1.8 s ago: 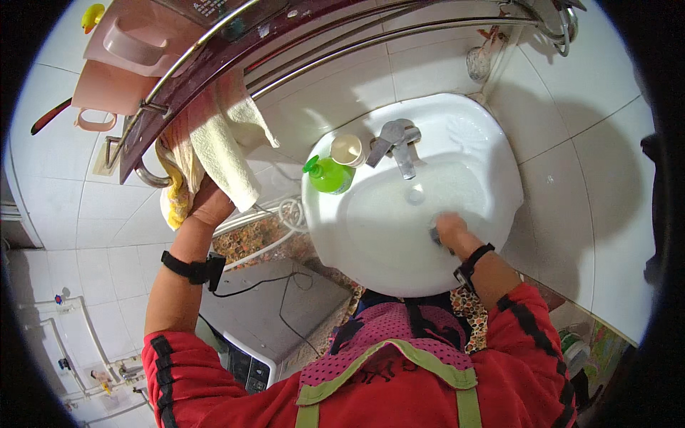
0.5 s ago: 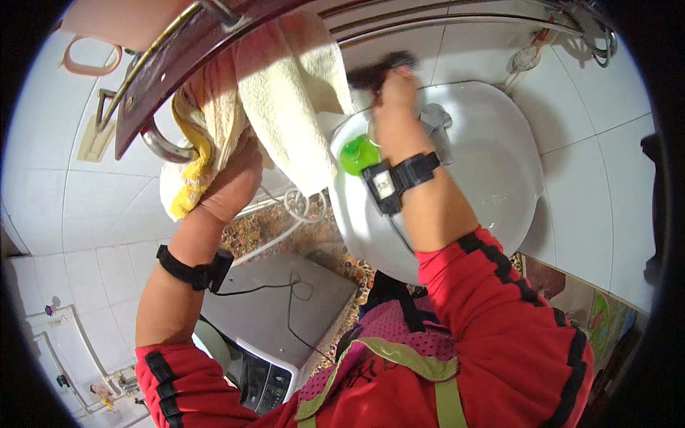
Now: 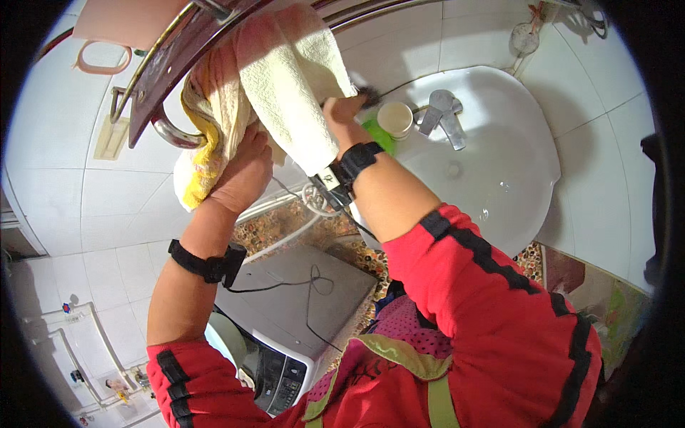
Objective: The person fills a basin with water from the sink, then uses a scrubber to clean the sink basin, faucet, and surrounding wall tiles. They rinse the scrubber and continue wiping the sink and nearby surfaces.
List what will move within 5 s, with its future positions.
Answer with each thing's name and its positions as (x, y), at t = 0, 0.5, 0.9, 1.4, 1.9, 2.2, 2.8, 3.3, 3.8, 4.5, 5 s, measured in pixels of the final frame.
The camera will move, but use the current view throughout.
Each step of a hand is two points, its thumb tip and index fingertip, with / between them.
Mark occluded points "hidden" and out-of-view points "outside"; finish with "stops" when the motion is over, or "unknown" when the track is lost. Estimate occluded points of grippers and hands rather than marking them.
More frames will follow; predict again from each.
grey steel wool scrubber: (365, 96) (346, 213) (484, 203) (468, 208) (480, 195) (462, 195) (503, 178) (505, 180) (491, 205) (372, 243) (208, 90)
bunch of yellow and cream towels: (248, 112) (249, 108) (275, 131) stops
left hand: (265, 158)/(262, 150) (289, 157)/(296, 128) (346, 198)/(352, 175) (396, 320)/(398, 301) (409, 360)/(406, 346) (395, 365)/(391, 353) (369, 367)/(365, 357) (387, 372)/(380, 362) (313, 378)/(307, 373) (296, 370)/(286, 364) (302, 374)/(293, 369)
right hand: (342, 89)/(350, 91) (355, 228)/(351, 210) (487, 216)/(488, 195) (480, 210)/(473, 203) (482, 195)/(478, 176) (461, 191)/(457, 181) (503, 172)/(501, 164) (507, 178)/(507, 168) (502, 200)/(494, 197) (374, 239)/(370, 225) (218, 98)/(207, 85)

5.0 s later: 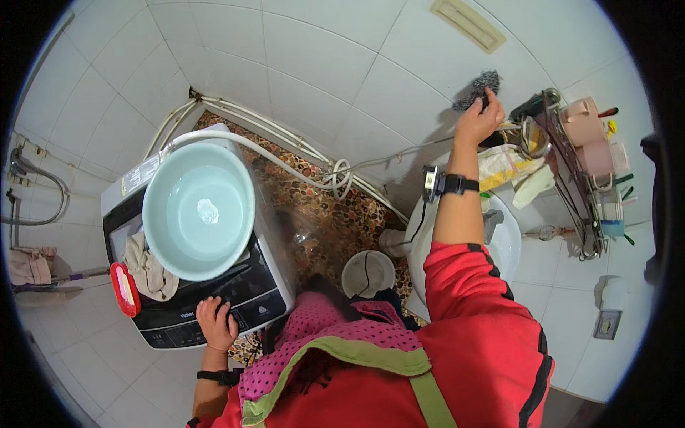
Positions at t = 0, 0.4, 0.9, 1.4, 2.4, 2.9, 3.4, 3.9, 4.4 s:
grey steel wool scrubber: (479, 89) (376, 122) (416, 99) (444, 90) (496, 123) (395, 85) (381, 65) (496, 69) (554, 6)
right hand: (475, 98)/(483, 88) (384, 131)/(377, 124) (425, 106)/(424, 98) (440, 105)/(439, 97) (463, 114)/(486, 130) (381, 107)/(396, 84) (373, 86)/(381, 58) (467, 69)/(501, 67) outside

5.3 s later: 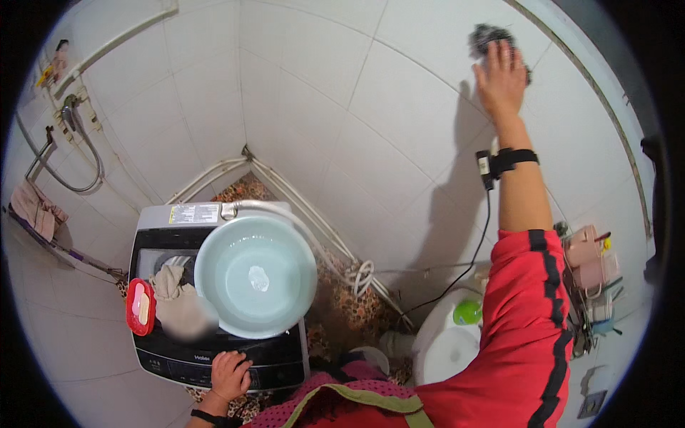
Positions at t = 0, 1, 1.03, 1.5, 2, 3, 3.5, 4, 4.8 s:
grey steel wool scrubber: (496, 45) outside (366, 2) (479, 52) (475, 123) (470, 234) (410, 229) (424, 239) (425, 226)
left hand: (248, 374)/(249, 364) (265, 366)/(252, 349) (265, 366)/(252, 349) (265, 364)/(250, 346) (258, 369)/(248, 352) (244, 369)/(229, 352) (241, 370)/(225, 352) stops
right hand: (480, 65)/(492, 43) (377, 13)/outside (371, 25)/(368, 4) (472, 78)/(480, 53) (459, 151)/(473, 130) (449, 230)/(474, 236) (393, 232)/(410, 230) (419, 231)/(429, 238) (418, 224)/(434, 230)

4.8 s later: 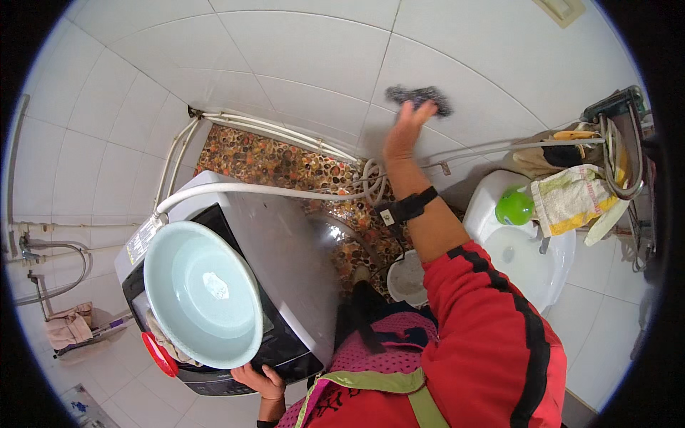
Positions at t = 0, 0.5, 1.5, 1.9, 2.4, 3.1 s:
grey steel wool scrubber: (420, 100) (428, 116) (390, 104) (361, 84) (388, 103) (432, 198)
right hand: (408, 101)/(435, 100) (410, 104)/(438, 111) (380, 112)/(405, 94) (367, 107)/(365, 80) (398, 122)/(393, 108) (424, 203)/(433, 197)

